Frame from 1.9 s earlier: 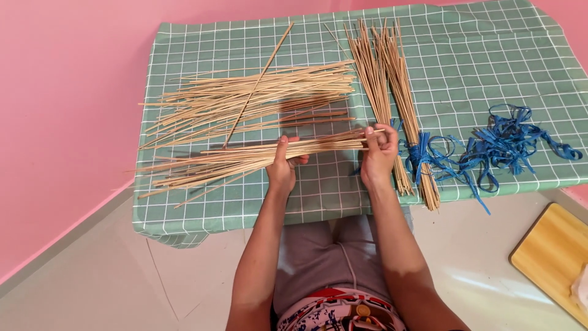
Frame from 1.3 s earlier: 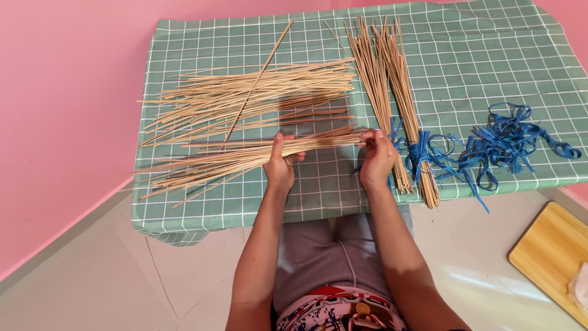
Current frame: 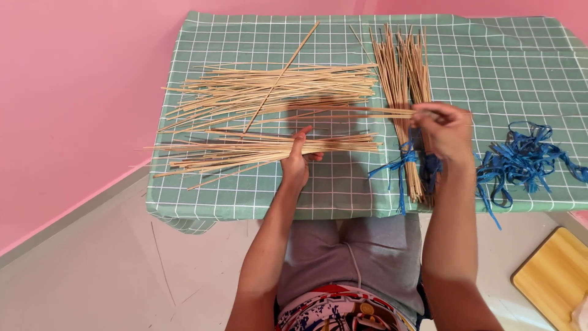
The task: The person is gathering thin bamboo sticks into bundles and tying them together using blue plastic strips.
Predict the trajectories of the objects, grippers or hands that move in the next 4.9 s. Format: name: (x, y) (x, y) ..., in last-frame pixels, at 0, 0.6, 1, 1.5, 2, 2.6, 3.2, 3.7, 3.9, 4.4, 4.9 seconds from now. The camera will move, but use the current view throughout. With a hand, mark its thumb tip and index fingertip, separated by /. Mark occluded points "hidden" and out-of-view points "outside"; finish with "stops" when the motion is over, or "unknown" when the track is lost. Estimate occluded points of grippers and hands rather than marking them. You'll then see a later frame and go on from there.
small bunch of bamboo sticks: (326, 110) (373, 112) (306, 135) (297, 135) hidden hidden hidden hidden hidden hidden hidden
left hand: (301, 136)/(307, 127) (301, 136)/(309, 127) (301, 137)/(305, 124) (298, 133)/(307, 125) (299, 133)/(304, 130) (298, 133)/(305, 140) (302, 137)/(308, 142) stops
right hand: (415, 117)/(418, 102) (481, 124)/(487, 116) (404, 130)/(405, 124) (387, 134)/(385, 125) (384, 130)/(386, 116) (384, 141)/(372, 128) (367, 147)/(364, 146) (336, 123)/(334, 119) (322, 133)/(322, 124) (325, 136)/(323, 129) (345, 128)/(339, 126)

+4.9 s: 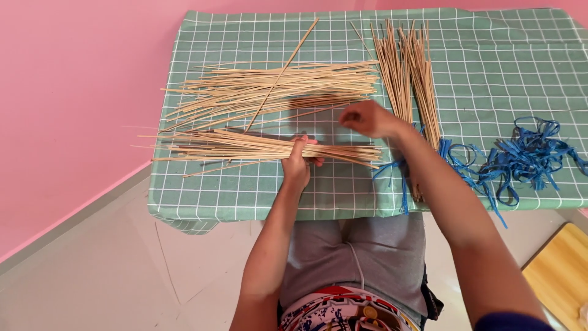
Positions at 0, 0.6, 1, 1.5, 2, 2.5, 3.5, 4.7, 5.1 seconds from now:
thin bamboo stick: (280, 119) (323, 126) (320, 136) hidden hidden hidden hidden hidden hidden
small bunch of bamboo sticks: hidden hidden hidden hidden hidden (277, 103) (390, 92) (308, 141) hidden
left hand: (304, 138)/(313, 142) (305, 136)/(311, 128) (301, 132)/(308, 125) (307, 134)/(316, 134) (309, 135)/(317, 135) (306, 134)/(315, 134) (309, 134)/(317, 131) (311, 136)/(319, 130) (308, 139)/(316, 135)
right hand: (348, 126)/(341, 124) (406, 121)/(399, 118) (416, 132)/(401, 130) (397, 131)/(380, 132) (374, 117)/(361, 112) (345, 112)/(347, 111) (484, 101)/(478, 104) (411, 129)/(405, 125) (401, 129)/(405, 118)

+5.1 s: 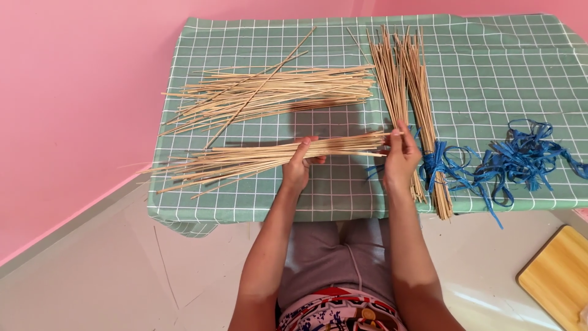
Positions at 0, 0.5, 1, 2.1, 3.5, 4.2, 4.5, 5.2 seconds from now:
small bunch of bamboo sticks: hidden hidden (278, 103) (416, 88) (307, 141) hidden hidden hidden
right hand: (398, 131)/(401, 121) (388, 125)/(381, 123) (344, 100)/(342, 98) (476, 60)/(489, 59) (385, 136)/(411, 131) (398, 135)/(400, 130) (402, 135)/(421, 133) (388, 136)/(397, 138)

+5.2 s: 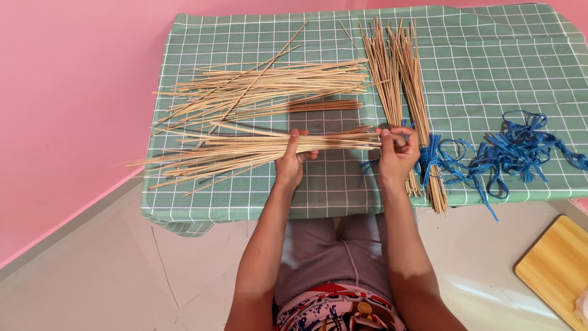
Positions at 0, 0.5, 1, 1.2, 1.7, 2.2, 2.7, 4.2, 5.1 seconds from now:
thin bamboo stick: hidden hidden (269, 112) (272, 116) (352, 103) (303, 135) hidden hidden hidden
small bunch of bamboo sticks: hidden hidden hidden hidden (283, 116) (283, 116) (283, 116) (356, 98) (312, 100)
left hand: (293, 132)/(304, 132) (292, 131)/(300, 129) (290, 132)/(299, 133) (291, 132)/(300, 132) (295, 131)/(298, 119) (297, 133)/(301, 122) (292, 131)/(298, 126) (294, 132)/(302, 132) (296, 131)/(300, 122)
right hand: (383, 129)/(392, 131) (381, 112)/(378, 112) (349, 111)/(347, 105) (358, 111)/(355, 111) (451, 86)/(456, 83) (393, 120)/(395, 119) (375, 128)/(366, 124) (440, 85)/(445, 82) (400, 119)/(401, 118)

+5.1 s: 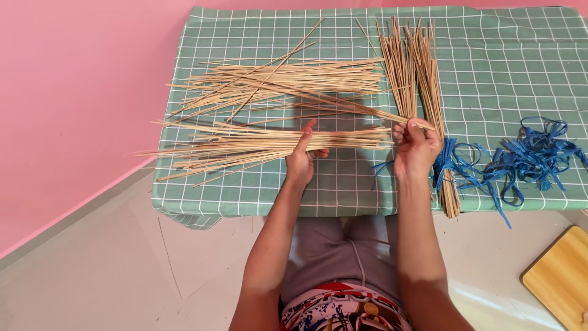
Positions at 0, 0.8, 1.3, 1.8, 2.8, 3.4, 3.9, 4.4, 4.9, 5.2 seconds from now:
untied bundle of bamboo sticks: (277, 143) (279, 144) (283, 142) (283, 144) (288, 143) (282, 151) stops
small bunch of bamboo sticks: (326, 99) (306, 133) hidden hidden hidden hidden hidden hidden hidden hidden
left hand: (308, 130)/(312, 121) (309, 131)/(316, 126) (313, 133)/(317, 125) (315, 134)/(316, 129) (302, 130)/(305, 128) (316, 135)/(320, 132) (319, 141)/(328, 140) stops
right hand: (415, 122)/(416, 121) (398, 130)/(401, 128) (397, 131)/(400, 129) (394, 134)/(397, 131) (401, 132)/(408, 112) (367, 116)/(368, 111) (432, 134)/(382, 123) (438, 134)/(389, 126) (423, 131)/(390, 134) (410, 134)/(388, 138)

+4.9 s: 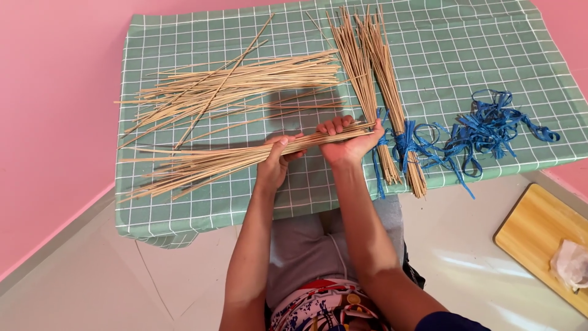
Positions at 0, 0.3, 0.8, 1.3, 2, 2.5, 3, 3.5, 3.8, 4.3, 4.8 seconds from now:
untied bundle of bamboo sticks: (250, 155) (249, 156) (248, 156) (243, 165) (245, 153) (248, 151) (274, 140) (296, 138) (270, 151) (265, 158) (259, 161)
tangle of blue plastic strips: (487, 128) (487, 128) (487, 128) (487, 128) (487, 128) (487, 128) (487, 128) (487, 128) (490, 122) (487, 27) (442, 69)
left hand: (283, 139)/(293, 137) (283, 140)/(294, 138) (279, 138)/(288, 134) (298, 145)/(302, 138) (232, 129)/(251, 155) (247, 126)/(252, 155) (286, 132)/(304, 126) (263, 134)/(275, 130) (257, 144)/(267, 141) (261, 152)/(273, 148) (261, 152)/(271, 149)
right hand: (382, 118)/(352, 125) (372, 123)/(352, 129) (361, 109)/(344, 110) (359, 110)/(354, 131) (366, 111)/(368, 132) (373, 114)/(373, 135) (413, 99)/(407, 127) (474, 130)/(450, 97) (493, 144)/(523, 133) (506, 34)/(516, 32) (465, 147)/(462, 138)

